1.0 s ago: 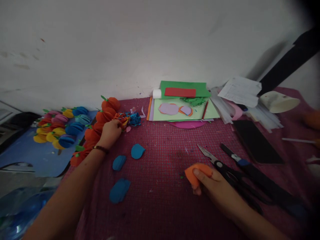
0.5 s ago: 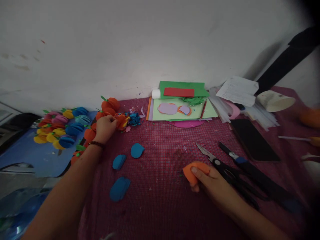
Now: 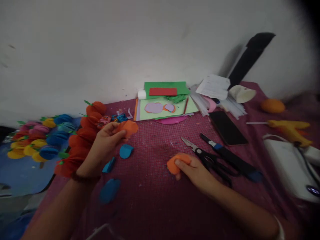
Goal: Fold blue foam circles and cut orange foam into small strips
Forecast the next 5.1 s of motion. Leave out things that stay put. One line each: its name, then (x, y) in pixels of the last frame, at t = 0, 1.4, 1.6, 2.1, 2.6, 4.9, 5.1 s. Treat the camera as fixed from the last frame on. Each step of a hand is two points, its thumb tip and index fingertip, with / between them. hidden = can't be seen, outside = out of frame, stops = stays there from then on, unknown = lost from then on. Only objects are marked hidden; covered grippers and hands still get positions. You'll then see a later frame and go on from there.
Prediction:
stack of orange foam rounds: (177, 163) (179, 170) (179, 168) (173, 178) (171, 181) (176, 168) (174, 176)
single orange foam piece: (129, 129) (159, 171) (162, 166) (160, 173) (159, 171) (151, 168) (157, 171)
left hand: (128, 132)/(122, 129) (152, 175)/(161, 161) (157, 171)/(158, 159) (159, 170)/(155, 175) (157, 173)/(158, 171) (146, 164)/(147, 169) (153, 167)/(153, 170)
right hand: (174, 160)/(172, 167) (175, 169)/(171, 169) (177, 168)/(171, 167) (172, 175)/(171, 181) (172, 180)/(168, 186) (174, 167)/(174, 170) (172, 176)/(171, 178)

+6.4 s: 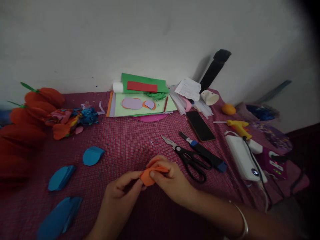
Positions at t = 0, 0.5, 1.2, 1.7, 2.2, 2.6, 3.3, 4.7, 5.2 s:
stack of orange foam rounds: (150, 175) (152, 171) (150, 169) (150, 170) (150, 172) (150, 173) (148, 191) (144, 188) (156, 194)
left hand: (144, 179)/(148, 179) (145, 177)/(150, 173) (142, 176)/(146, 171) (140, 179)/(143, 173) (139, 180)/(139, 180) (141, 181)/(144, 184) (145, 182)/(144, 196) (139, 176)/(142, 192) (149, 185)/(155, 191)
right hand: (152, 174)/(148, 176) (153, 168)/(149, 175) (156, 163)/(158, 167) (155, 163)/(158, 164) (157, 162)/(159, 167) (157, 163)/(162, 163) (152, 177)/(153, 176) (153, 188)/(139, 169) (150, 185)/(132, 174)

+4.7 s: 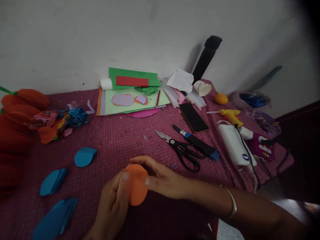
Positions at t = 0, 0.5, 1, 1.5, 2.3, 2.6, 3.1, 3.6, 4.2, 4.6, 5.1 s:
stack of orange foam rounds: (137, 184) (149, 188) (145, 186) (136, 173) (134, 189) (136, 175) (140, 180) (136, 172) (135, 166) (136, 167) (137, 173)
left hand: (131, 173)/(136, 188) (144, 180)/(150, 185) (142, 180)/(142, 190) (135, 173)/(131, 177) (134, 169)/(141, 169) (133, 170)/(128, 158) (137, 178)/(139, 165) (133, 177)/(131, 182) (132, 171)/(135, 165) (132, 169)/(135, 172) (135, 171)/(134, 180)
right hand: (144, 183)/(131, 165) (141, 180)/(124, 171) (140, 176)/(148, 177) (144, 172)/(148, 171) (145, 182)/(143, 188) (149, 167)/(143, 159) (144, 177)/(144, 171) (144, 169)/(146, 174) (144, 165)/(143, 169) (145, 163)/(145, 168) (143, 169)/(147, 173)

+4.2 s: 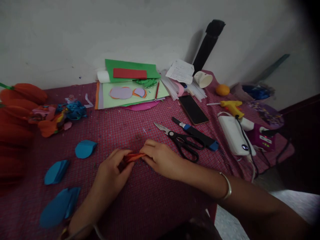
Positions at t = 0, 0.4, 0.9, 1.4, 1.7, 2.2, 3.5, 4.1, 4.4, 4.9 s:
stack of orange foam rounds: (134, 157) (136, 158) (136, 163) (131, 164) (136, 168) (138, 169) (129, 158) (113, 149) (98, 128) (117, 133)
black-handled scissors: (178, 139) (178, 139) (178, 139) (178, 139) (178, 139) (178, 139) (178, 139) (176, 137) (169, 150) (154, 159)
left hand: (132, 162)/(134, 156) (131, 160)/(134, 163) (134, 161)/(133, 169) (134, 157)/(132, 165) (138, 167)/(135, 174) (136, 172)/(136, 177) (128, 164)/(121, 173) (112, 152)/(111, 160) (95, 135)/(96, 140) (115, 135)/(114, 143)
right hand: (143, 156)/(142, 160) (144, 154)/(144, 159) (142, 160)/(146, 163) (137, 165)/(133, 166) (140, 169)/(138, 175) (144, 153)/(143, 155) (155, 162)/(151, 159) (184, 151)/(176, 138) (184, 181)/(159, 145) (161, 177)/(145, 154)

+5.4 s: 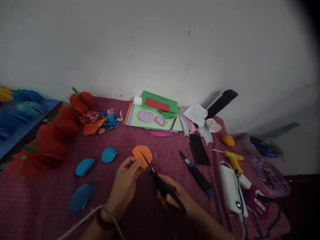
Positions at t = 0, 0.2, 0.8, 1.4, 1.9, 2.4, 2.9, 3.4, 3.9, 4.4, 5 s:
stack of orange foam rounds: (142, 156) (143, 157) (143, 158) (141, 161) (144, 164) (149, 168) (150, 166) (151, 169) (151, 169) (153, 170) (154, 169)
orange foam strip: hidden hidden hidden hidden hidden hidden (146, 170) (136, 180) (129, 188) stops
black-handled scissors: (161, 183) (161, 183) (159, 185) (157, 188) (157, 187) (160, 189) (159, 190) (176, 185) (178, 186) (183, 186) (183, 185)
left hand: (143, 159)/(141, 164) (144, 160)/(141, 165) (145, 160)/(141, 165) (138, 157)/(134, 163) (141, 159)/(138, 165) (146, 163)/(142, 169) (146, 163)/(143, 168) (137, 171)/(131, 178) (130, 180)/(127, 182) (150, 166)/(155, 166) (150, 168)/(152, 168)
right hand: (167, 200)/(154, 176) (166, 199)/(153, 176) (159, 198)/(153, 178) (156, 204)/(151, 182) (158, 203)/(152, 184) (162, 200)/(154, 184) (159, 195)/(153, 185) (180, 195)/(171, 183) (181, 195)/(174, 184) (185, 193)/(178, 182) (183, 194)/(178, 181)

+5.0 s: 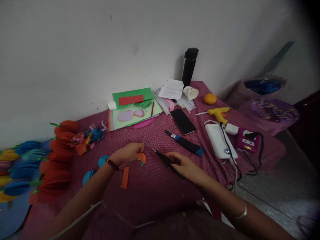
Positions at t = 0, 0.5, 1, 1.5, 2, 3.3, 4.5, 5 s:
stack of orange foam rounds: (142, 157) (119, 151) (142, 172) (139, 166) (139, 167) (117, 160) (120, 161) (121, 164)
black-handled scissors: (165, 159) (161, 154) (159, 153) (159, 153) (159, 153) (144, 176) (142, 175) (150, 176)
left hand: (139, 158)/(141, 157) (124, 156)/(121, 156) (145, 177)/(143, 177) (125, 164)/(132, 168) (143, 170)/(144, 168) (121, 161)/(118, 162) (125, 161)/(123, 161) (127, 163)/(126, 162)
right hand: (167, 166)/(163, 158) (171, 161)/(164, 153) (153, 169)/(149, 163) (142, 168)/(147, 168) (142, 171)/(148, 171) (152, 193)/(145, 168) (142, 183)/(143, 170) (158, 188)/(152, 171)

